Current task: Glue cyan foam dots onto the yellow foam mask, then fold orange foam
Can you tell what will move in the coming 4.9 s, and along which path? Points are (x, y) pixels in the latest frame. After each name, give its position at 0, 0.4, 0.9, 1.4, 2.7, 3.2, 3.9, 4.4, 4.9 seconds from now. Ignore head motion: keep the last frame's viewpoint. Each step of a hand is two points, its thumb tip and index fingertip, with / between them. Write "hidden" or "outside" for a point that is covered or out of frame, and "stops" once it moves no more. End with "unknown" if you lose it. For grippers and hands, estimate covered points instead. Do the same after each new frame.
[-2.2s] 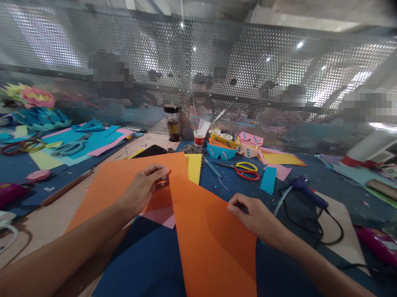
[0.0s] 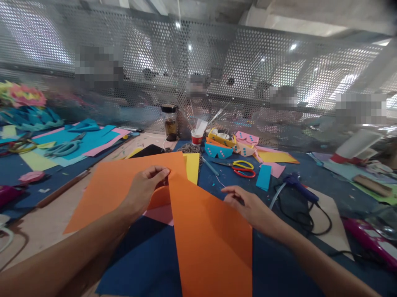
folded orange foam sheet: (211, 239) (212, 247) (213, 245) (215, 246) (215, 249) (209, 239) (211, 236) (212, 233) (236, 240)
left hand: (172, 169)/(169, 174) (175, 173)/(173, 177) (177, 173)/(174, 178) (179, 175)/(177, 180) (182, 180)/(180, 185) (176, 174)/(172, 177) (177, 175)/(173, 178) (174, 173)/(172, 174) (182, 183)/(177, 188)
right hand: (226, 197)/(222, 195) (187, 176)/(190, 172) (179, 176)/(181, 179) (179, 176)/(181, 179) (180, 173)/(183, 177) (182, 180)/(195, 187) (226, 195)/(227, 199) (225, 195)/(228, 200) (240, 189)/(242, 194)

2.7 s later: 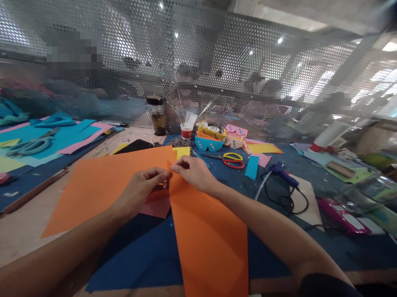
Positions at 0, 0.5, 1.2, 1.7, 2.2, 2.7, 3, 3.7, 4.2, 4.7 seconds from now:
folded orange foam sheet: (208, 235) (201, 228) (203, 224) (204, 221) (226, 225) (233, 236) (235, 246) stops
left hand: (173, 174)/(171, 179) (167, 168)/(163, 171) (168, 169)/(163, 173) (164, 167)/(162, 169) (173, 177)/(168, 182) (182, 185)/(173, 194) (180, 187)/(172, 195) (176, 187)/(171, 175) (173, 194)/(174, 200) unknown
right hand: (171, 167)/(174, 171) (173, 174)/(187, 179) (217, 186)/(218, 190) (216, 185)/(219, 190) (230, 179)/(232, 183) (214, 190)/(210, 188) (187, 220)/(180, 207) (188, 220)/(184, 210) stops

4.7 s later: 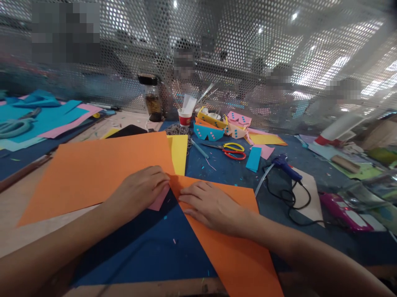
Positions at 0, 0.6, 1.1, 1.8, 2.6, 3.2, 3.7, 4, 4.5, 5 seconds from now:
folded orange foam sheet: (231, 243) (230, 236) (230, 238) (232, 249) stops
right hand: (183, 212)/(179, 202) (181, 187)/(173, 186) (184, 192)/(175, 194) (196, 207)/(183, 208) (206, 216)/(193, 219) stops

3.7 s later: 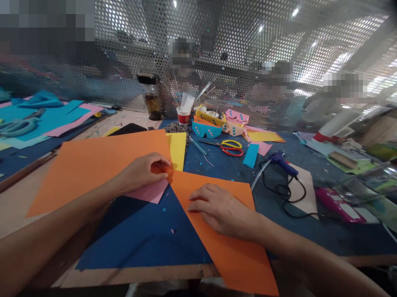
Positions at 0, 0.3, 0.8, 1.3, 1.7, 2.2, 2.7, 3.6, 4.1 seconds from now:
folded orange foam sheet: (226, 239) (226, 238) (226, 238) (226, 239) (225, 237) (222, 229) (224, 236) (213, 172) (209, 179)
left hand: (168, 173)/(169, 166) (166, 172)/(168, 167) (164, 168)/(168, 167) (164, 167)/(168, 165) (161, 161)/(164, 159) (170, 170)/(170, 166) (170, 167)/(171, 162) (159, 157)/(163, 157) (153, 155)/(154, 155)
right hand: (202, 210)/(189, 212) (202, 210)/(189, 212) (202, 210)/(190, 212) (202, 210)/(190, 212) (201, 209)/(190, 211) (203, 198)/(194, 202) (187, 234)/(191, 210) (228, 176)/(228, 175) (228, 152)/(227, 153)

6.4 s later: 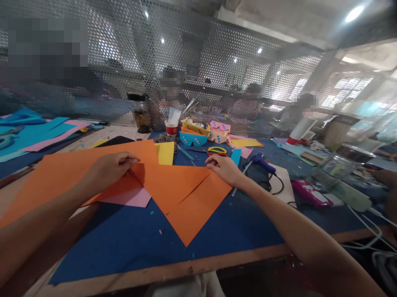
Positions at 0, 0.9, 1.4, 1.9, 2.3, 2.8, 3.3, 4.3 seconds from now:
folded orange foam sheet: (182, 195) (191, 201) (191, 205) (189, 206) (187, 205) (187, 206) (186, 203) (184, 202)
right hand: (208, 165)/(206, 164) (204, 167)/(201, 170) (192, 174)/(181, 173) (193, 173)/(187, 173) (187, 170)/(189, 172) (188, 171)/(189, 171) (193, 171)/(190, 170) (201, 170)/(195, 170)

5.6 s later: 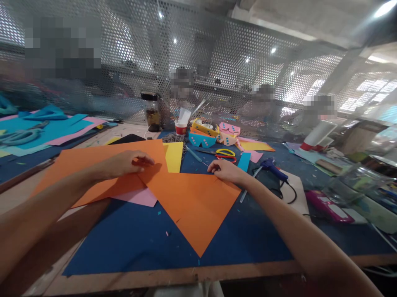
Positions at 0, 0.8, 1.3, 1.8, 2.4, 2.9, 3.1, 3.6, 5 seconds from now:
folded orange foam sheet: (191, 202) (190, 202) (189, 201) (188, 200) (193, 204) (193, 206) (192, 203) (190, 193) (189, 173)
left hand: (144, 169)/(151, 164) (138, 170)/(149, 166) (142, 170)/(147, 165) (150, 158)/(151, 158) (170, 180)/(174, 173) (170, 180)/(171, 172) (168, 175)/(167, 170) (162, 166)/(164, 164) (161, 158)/(160, 159)
right hand: (217, 174)/(208, 173) (222, 175)/(211, 173) (224, 175)/(212, 172) (218, 172)/(213, 173) (213, 175)/(214, 174) (212, 177)/(214, 175) (211, 175)/(211, 174) (209, 163)/(211, 168) (218, 150)/(215, 156)

